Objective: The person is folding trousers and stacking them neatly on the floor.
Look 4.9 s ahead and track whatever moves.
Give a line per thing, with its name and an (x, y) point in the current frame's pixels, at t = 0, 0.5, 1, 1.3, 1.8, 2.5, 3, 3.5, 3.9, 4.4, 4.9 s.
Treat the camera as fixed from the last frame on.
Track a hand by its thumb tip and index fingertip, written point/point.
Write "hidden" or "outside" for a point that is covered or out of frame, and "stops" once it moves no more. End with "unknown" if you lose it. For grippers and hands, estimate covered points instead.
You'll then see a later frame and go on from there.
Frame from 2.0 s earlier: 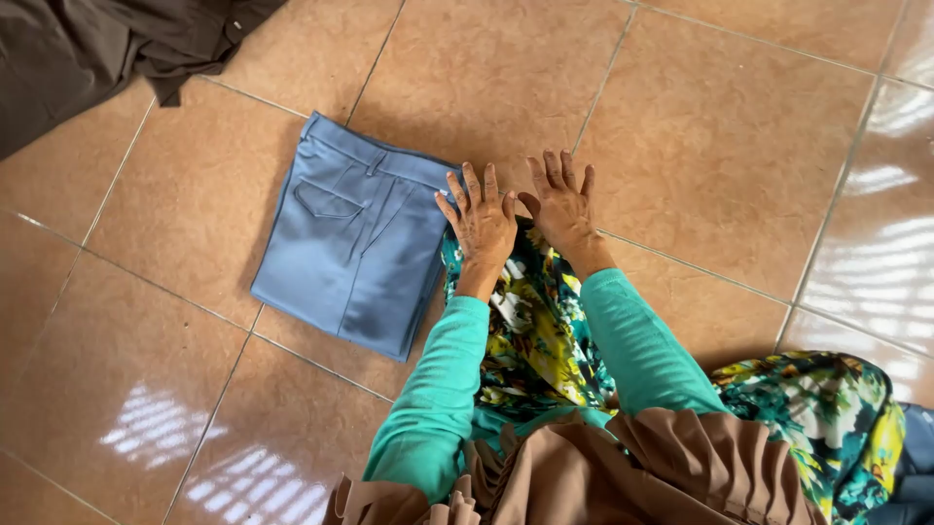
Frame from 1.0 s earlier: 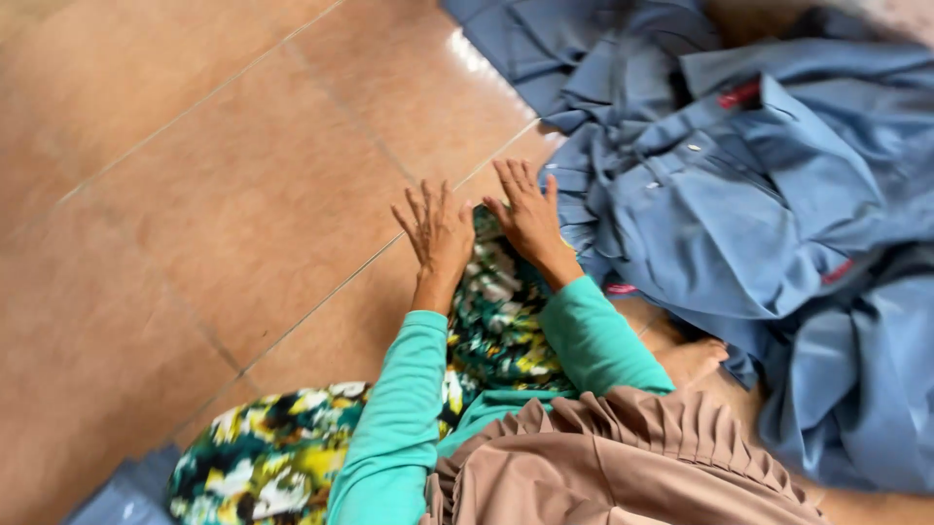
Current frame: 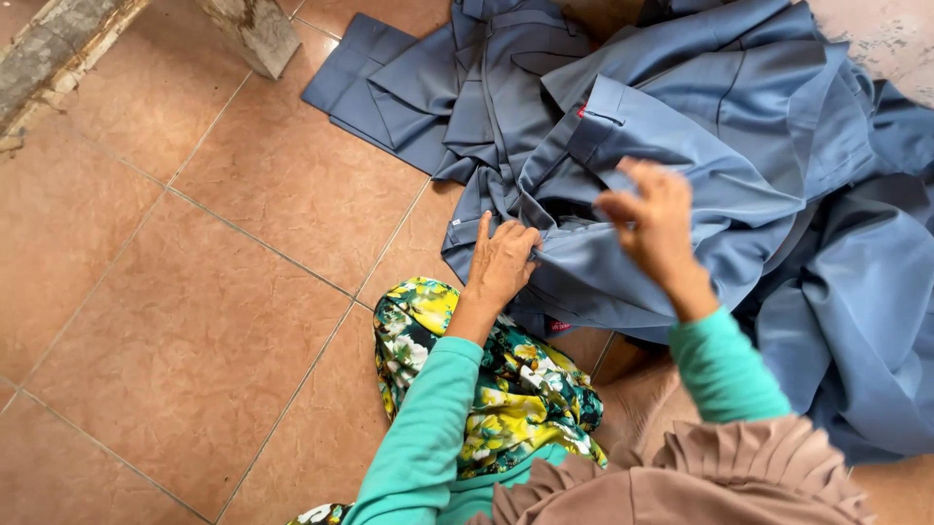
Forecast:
blue trousers: (679, 204) (667, 225) (619, 215) (558, 171) (483, 193) (419, 236) (344, 293) (321, 313) (270, 374) (220, 428) (223, 426)
left hand: (538, 264)/(532, 249) (508, 217)/(498, 201) (421, 199)/(406, 186) (326, 183)/(319, 153) (234, 306)/(230, 309) (216, 438)/(211, 443) outside (265, 399)/(309, 408) outside (265, 447)/(235, 435) (292, 424)/(286, 423)
right hand: (600, 205)/(601, 202) (559, 183)/(530, 194) (537, 262)/(541, 226) (547, 129)/(541, 122) (436, 272)/(450, 253) (368, 328)/(371, 296) (292, 401)/(300, 399) (293, 405)/(308, 404) (325, 379)/(330, 379) (340, 308)/(329, 300) (389, 268)/(394, 232)

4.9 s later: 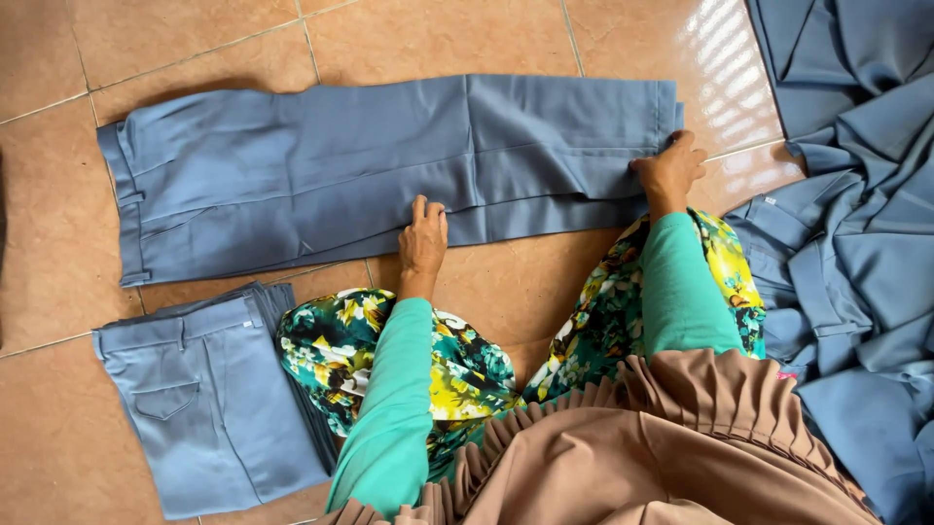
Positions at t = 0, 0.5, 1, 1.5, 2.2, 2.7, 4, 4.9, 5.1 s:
blue trousers: (394, 168) (404, 177) (420, 182) (425, 185) (449, 190) (388, 177) (488, 150) (456, 159) (458, 163)
left hand: (442, 217)/(439, 212) (446, 241)/(445, 234) (459, 254)/(458, 250) (448, 246)/(445, 238) (499, 248)/(503, 217) (397, 212)/(429, 195) (486, 199)/(488, 187) (393, 239)/(356, 238) (404, 247)/(377, 251)
right hand: (632, 165)/(674, 137) (680, 168)/(692, 135) (695, 162)/(703, 150) (676, 157)/(686, 150) (747, 123)/(732, 92) (444, 175)/(434, 119) (568, 80)/(565, 66) (502, 258)/(509, 195) (504, 266)/(510, 195)

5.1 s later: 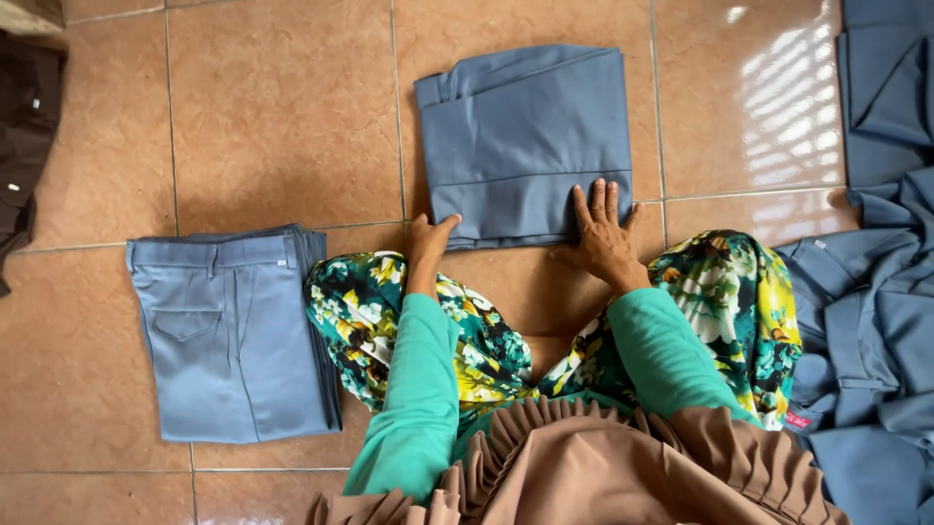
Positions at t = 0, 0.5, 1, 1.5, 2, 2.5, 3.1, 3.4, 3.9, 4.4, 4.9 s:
blue trousers: (525, 149) (466, 169) (541, 157) (509, 174) (287, 217) (242, 337) (231, 350) (221, 339) stops
left hand: (458, 219)/(427, 218) (434, 200)/(431, 181) (473, 215)/(445, 215) (487, 236)/(467, 230) (213, 316)/(189, 292) (277, 412)/(265, 420) (241, 425)/(198, 445) (253, 339)/(201, 341) (306, 249)/(257, 240) (384, 209)/(347, 191) (600, 204)/(588, 164)
right hand: (557, 257)/(579, 188) (519, 256)/(517, 219) (567, 223)/(558, 228) (613, 182)/(601, 190) (363, 102)/(358, 89) (271, 275)/(289, 241) (268, 269)/(265, 235) (262, 315)/(227, 287) (324, 245)/(299, 206) (407, 216)/(404, 169) (621, 201)/(656, 162)

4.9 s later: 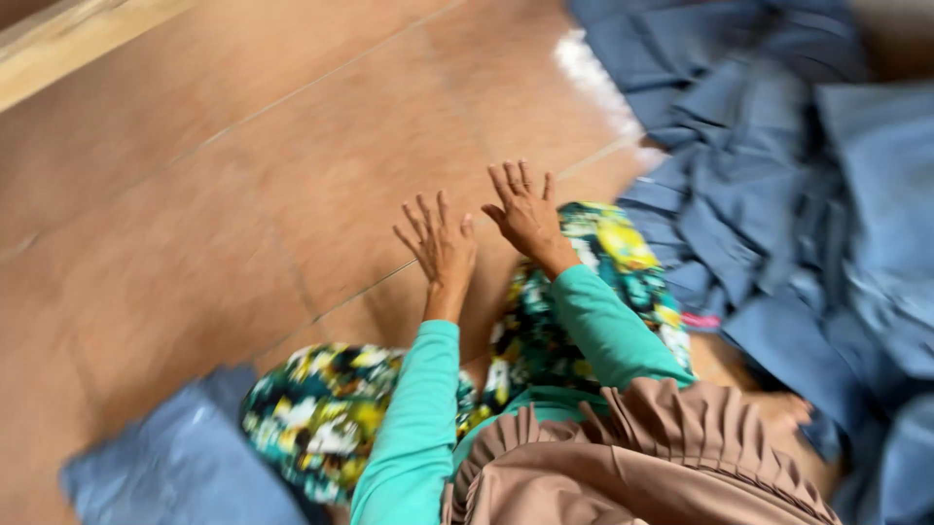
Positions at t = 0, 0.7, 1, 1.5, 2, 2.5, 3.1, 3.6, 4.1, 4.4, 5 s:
blue trousers: (883, 211) outside (919, 226) (802, 178) (819, 173) (856, 150) (760, 163) (714, 179) (582, 173) (507, 190) (428, 206)
left hand: (468, 219)/(441, 193) (723, 282)/(723, 253) (695, 288)/(676, 229) (654, 226)/(641, 203) (667, 274)/(672, 239) (604, 168)/(597, 174) (535, 174)/(497, 171) (473, 158)/(445, 144) (359, 234)/(328, 233) (248, 301)/(221, 319) (352, 252)/(361, 267)
right hand: (482, 209)/(493, 167) (823, 305)/(840, 297) (693, 179)/(709, 171) (755, 252)/(745, 205) (812, 163)/(832, 144) (744, 103)/(759, 85) (611, 206)/(589, 196) (640, 258)/(651, 260) (526, 190)/(527, 187) (435, 250)/(431, 251) (375, 275)/(379, 279)

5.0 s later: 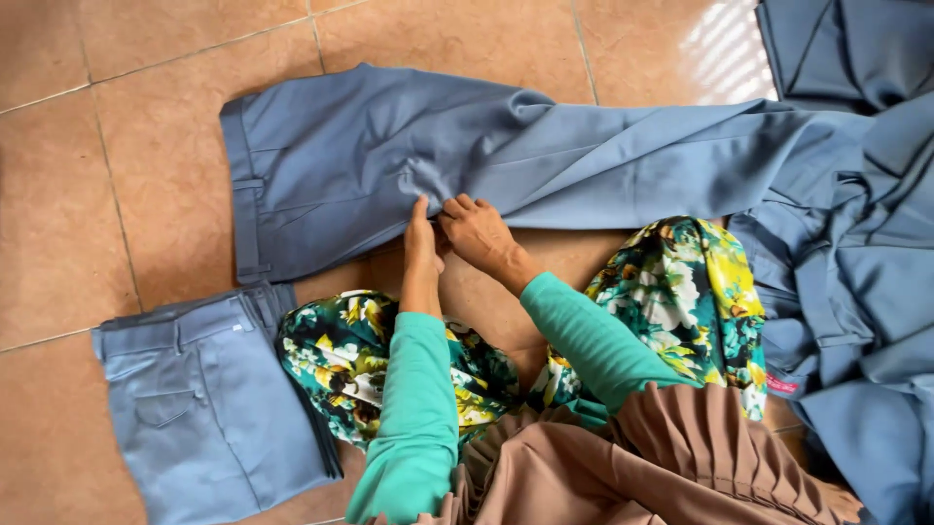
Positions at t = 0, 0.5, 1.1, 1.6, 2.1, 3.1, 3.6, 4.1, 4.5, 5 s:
blue trousers: (533, 163) (454, 169) (420, 158) (400, 182) (401, 183) (415, 186) (490, 155) (499, 158) (480, 160) (478, 158)
left hand: (425, 190)/(425, 207) (290, 195)/(324, 193) (165, 239)/(175, 205) (401, 241)/(401, 221) (396, 234)/(390, 231) (431, 266)/(422, 250) (559, 245)/(562, 192) (603, 190)/(611, 173) (485, 179)/(474, 183) (475, 220)/(471, 192)
right hand: (447, 222)/(450, 228) (568, 194)/(573, 195) (615, 186)/(596, 173) (591, 193)/(604, 178) (592, 188)/(604, 185) (594, 192)/(623, 171) (812, 88)/(795, 75) (732, 35)/outside (598, 145)/(604, 115) (674, 156)/(682, 141)

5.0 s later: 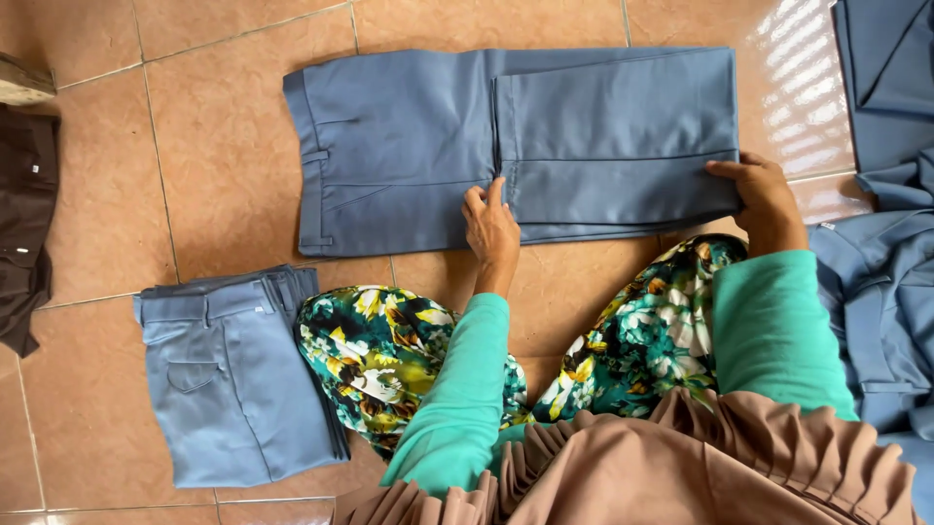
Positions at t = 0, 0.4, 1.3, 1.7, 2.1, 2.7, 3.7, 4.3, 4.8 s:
blue trousers: (514, 149) (571, 159) (530, 175) (512, 178) (448, 213) (526, 154) (363, 231) (204, 417) (204, 426)
left hand: (503, 211)/(503, 182) (590, 212)/(594, 195) (441, 236)/(411, 222) (463, 251)/(434, 247) (404, 256)/(405, 244) (522, 224)/(531, 265) (294, 322)/(275, 294) (241, 501)/(218, 513) (254, 508)/outside
right hand: (718, 167)/(728, 152) (726, 95)/(724, 38) (557, 257)/(580, 199) (551, 279)/(565, 203) (529, 296)/(504, 245) (560, 247)/(546, 239) (445, 125)/(435, 118) (241, 325)/(254, 294) (238, 333)/(249, 293)

